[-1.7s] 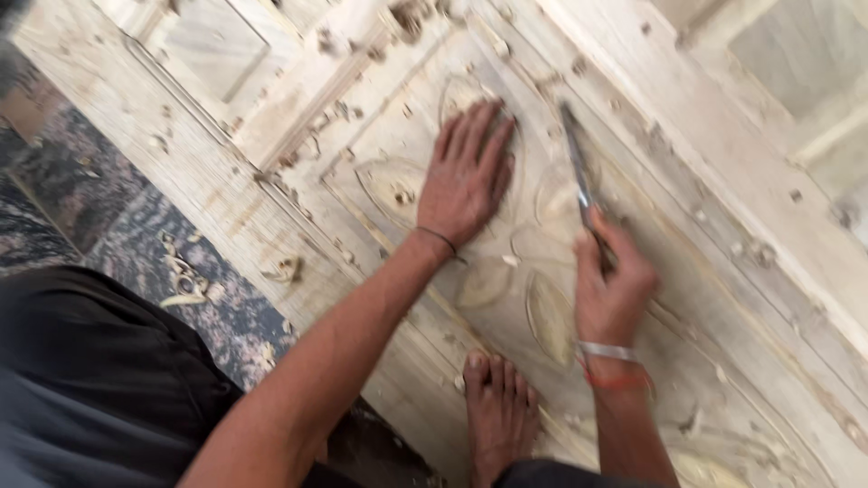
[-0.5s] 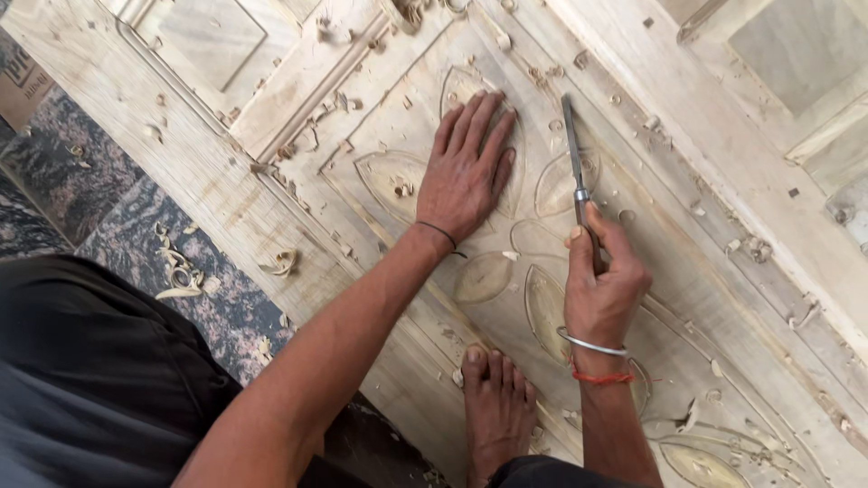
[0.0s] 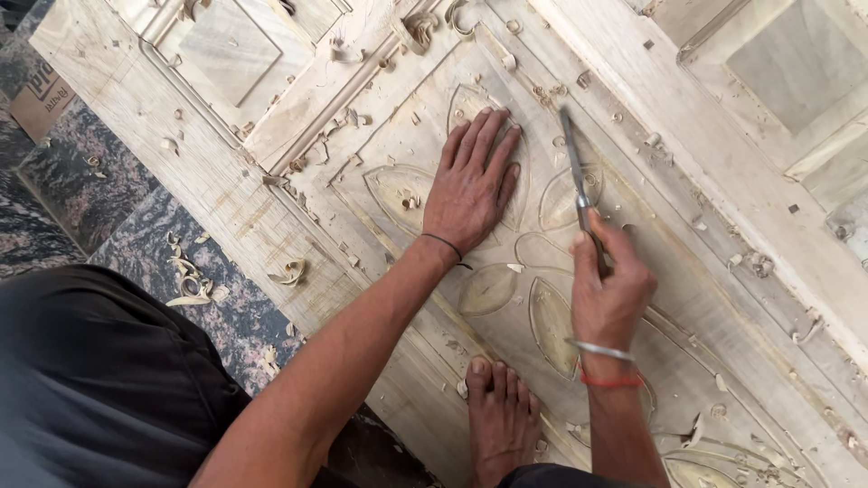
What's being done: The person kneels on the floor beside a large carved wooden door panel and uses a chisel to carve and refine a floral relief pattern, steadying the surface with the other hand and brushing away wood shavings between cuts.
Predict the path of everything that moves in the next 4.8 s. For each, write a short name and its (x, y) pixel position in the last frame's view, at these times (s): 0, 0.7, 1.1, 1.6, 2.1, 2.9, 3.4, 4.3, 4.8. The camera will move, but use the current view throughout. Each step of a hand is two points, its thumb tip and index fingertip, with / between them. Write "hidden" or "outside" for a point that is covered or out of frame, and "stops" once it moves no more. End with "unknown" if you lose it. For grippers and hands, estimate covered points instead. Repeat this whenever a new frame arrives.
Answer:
wood chisel with dark handle: (580, 194) (570, 182) (577, 196) (573, 189) (569, 184) (570, 185) (554, 167) (549, 155) (585, 206)
left hand: (516, 168)/(514, 126) (516, 167)/(514, 123) (517, 169)/(516, 127) (516, 169)/(514, 125) (517, 170)/(514, 126) (518, 171)/(515, 128) (517, 172)/(514, 128) (517, 170)/(512, 126) (532, 145)/(536, 96)
right hand: (580, 234)/(590, 209) (576, 230)/(583, 204) (579, 236)/(585, 208) (575, 235)/(584, 209) (573, 231)/(581, 206) (570, 221)/(576, 196) (565, 217)/(571, 189) (556, 203)/(562, 177) (583, 244)/(598, 223)

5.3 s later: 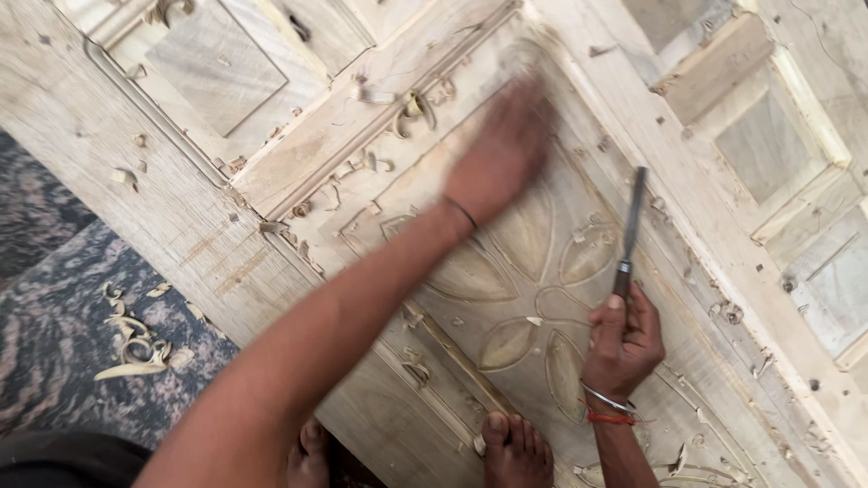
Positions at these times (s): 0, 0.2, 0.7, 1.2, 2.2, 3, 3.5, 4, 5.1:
wood chisel with dark handle: (627, 258) (654, 260) (656, 258) (688, 251) (569, 218) (581, 225) stops
left hand: (542, 155)/(553, 109) (590, 200)/(610, 160) (542, 180)/(549, 121) (593, 270)/(609, 227) (492, 178)/(496, 140) stops
right hand: (616, 299)/(625, 281) (634, 298)/(627, 284) (643, 293)/(624, 284) (672, 290)/(653, 280) (572, 261)/(581, 230) (584, 256)/(590, 225) (582, 264)/(590, 235) (585, 266)/(592, 239) (589, 267)/(596, 237)

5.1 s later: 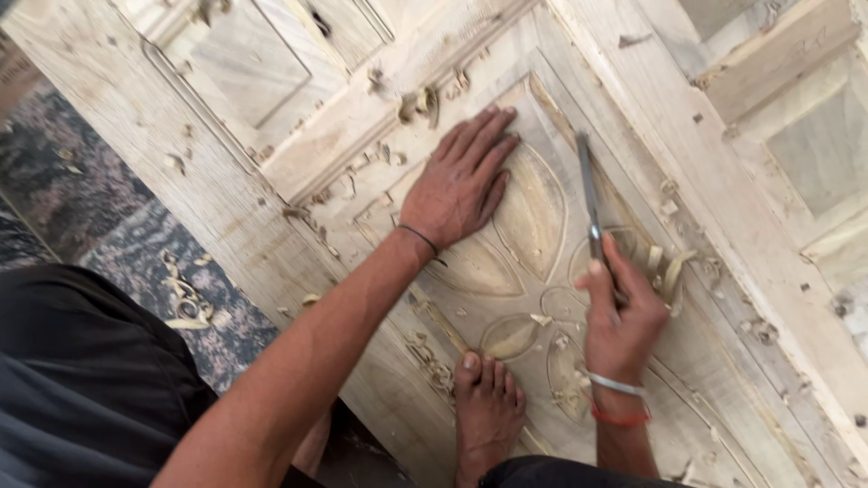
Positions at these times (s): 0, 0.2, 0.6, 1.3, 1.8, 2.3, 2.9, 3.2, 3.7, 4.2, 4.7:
wood chisel with dark handle: (594, 225) (599, 236) (583, 207) (589, 216) (581, 207) (585, 214) (571, 198) (571, 195) (582, 204) (611, 259) (695, 234)
left hand: (505, 173)/(511, 134) (507, 173)/(513, 135) (504, 173)/(512, 132) (505, 171)/(512, 127) (506, 174)/(513, 133) (507, 173)/(513, 135) (500, 169)/(502, 137) (501, 171)/(503, 139) (500, 172)/(502, 139) (504, 151)/(501, 95) (548, 181)/(551, 131)
right hand: (597, 271)/(609, 240) (595, 269)/(608, 241) (585, 249)/(596, 217) (590, 258)/(602, 229) (585, 250)/(597, 222) (585, 246)/(595, 218) (576, 244)/(589, 215) (576, 237)/(588, 208) (586, 242)/(598, 212) (611, 304)/(618, 273) (677, 295)/(693, 261)

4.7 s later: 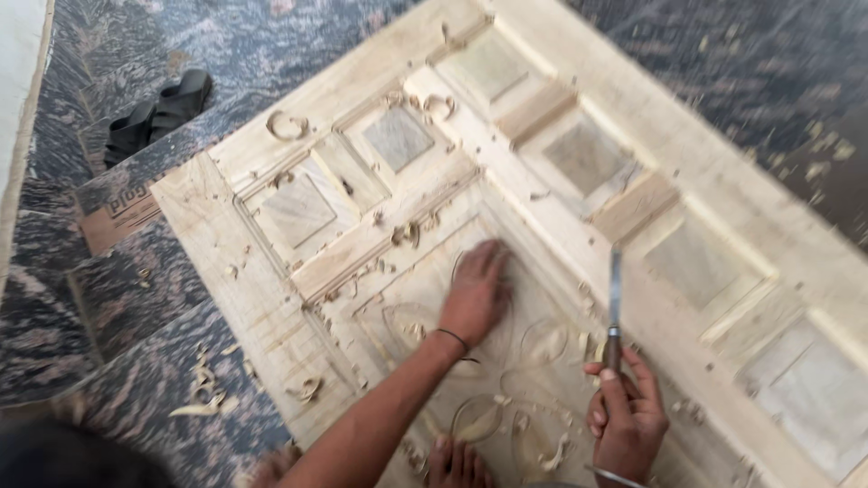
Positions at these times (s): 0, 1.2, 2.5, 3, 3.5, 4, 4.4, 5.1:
wood chisel with dark handle: (613, 325) (497, 126) (450, 184) (451, 181) (461, 189) (465, 192) (463, 192) (440, 193)
left hand: (503, 291)/(500, 255) (524, 167)/(528, 167) (481, 198)/(484, 193) (486, 191)/(482, 191) (476, 194)/(473, 192) (480, 196)/(477, 194) (478, 195)/(475, 193) (479, 204)/(480, 206)
right hand: (609, 375)/(620, 350) (456, 107)/(466, 66) (405, 167)/(409, 141) (396, 170)/(416, 149) (339, 133)/(384, 128) (327, 150)/(386, 163) (304, 127)/(369, 147) (325, 189)/(378, 190)

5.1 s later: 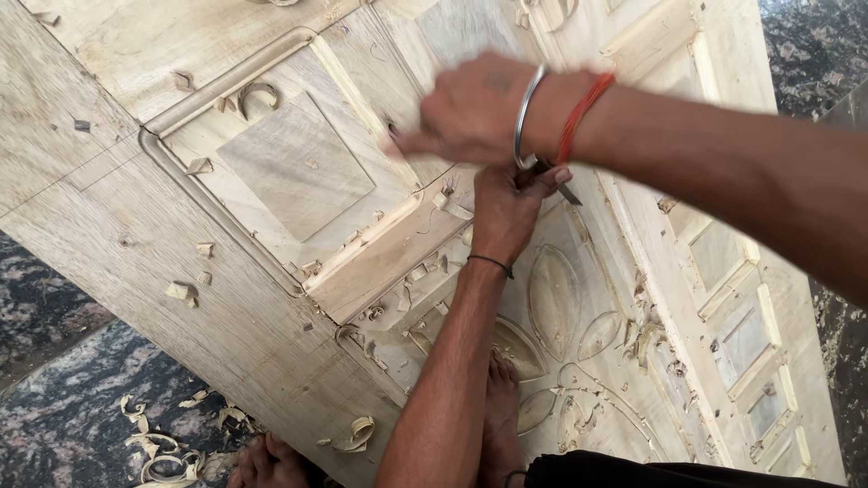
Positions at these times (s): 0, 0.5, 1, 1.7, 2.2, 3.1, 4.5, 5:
right hand: (364, 136)/(444, 139) (372, 133)/(480, 135) (356, 68)/(445, 111) (358, 116)/(456, 133) (310, 59)/(425, 93) (347, 136)/(443, 149) (349, 96)/(442, 114) (353, 124)/(441, 131)

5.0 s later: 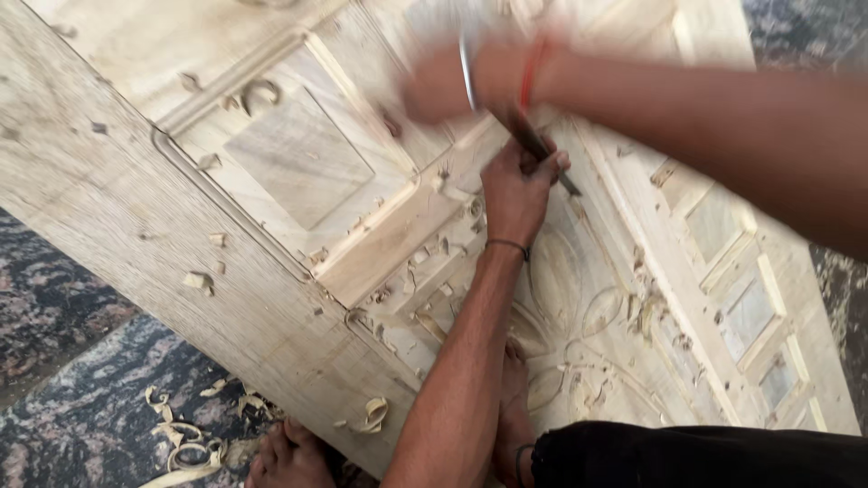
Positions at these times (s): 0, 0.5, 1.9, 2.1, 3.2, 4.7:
wood chisel with dark handle: (541, 152) (594, 162) (534, 136) (533, 143) (608, 155) (633, 222)
left hand: (566, 156)/(553, 153) (604, 168)/(595, 154) (557, 141)/(547, 137) (555, 144)/(547, 141) (589, 134)/(588, 108) (401, 339)/(398, 313)
right hand: (349, 115)/(434, 118) (332, 52)/(423, 92) (378, 3)/(438, 52) (377, 22)/(440, 66) (629, 168)/(628, 146) (637, 246)/(618, 255)

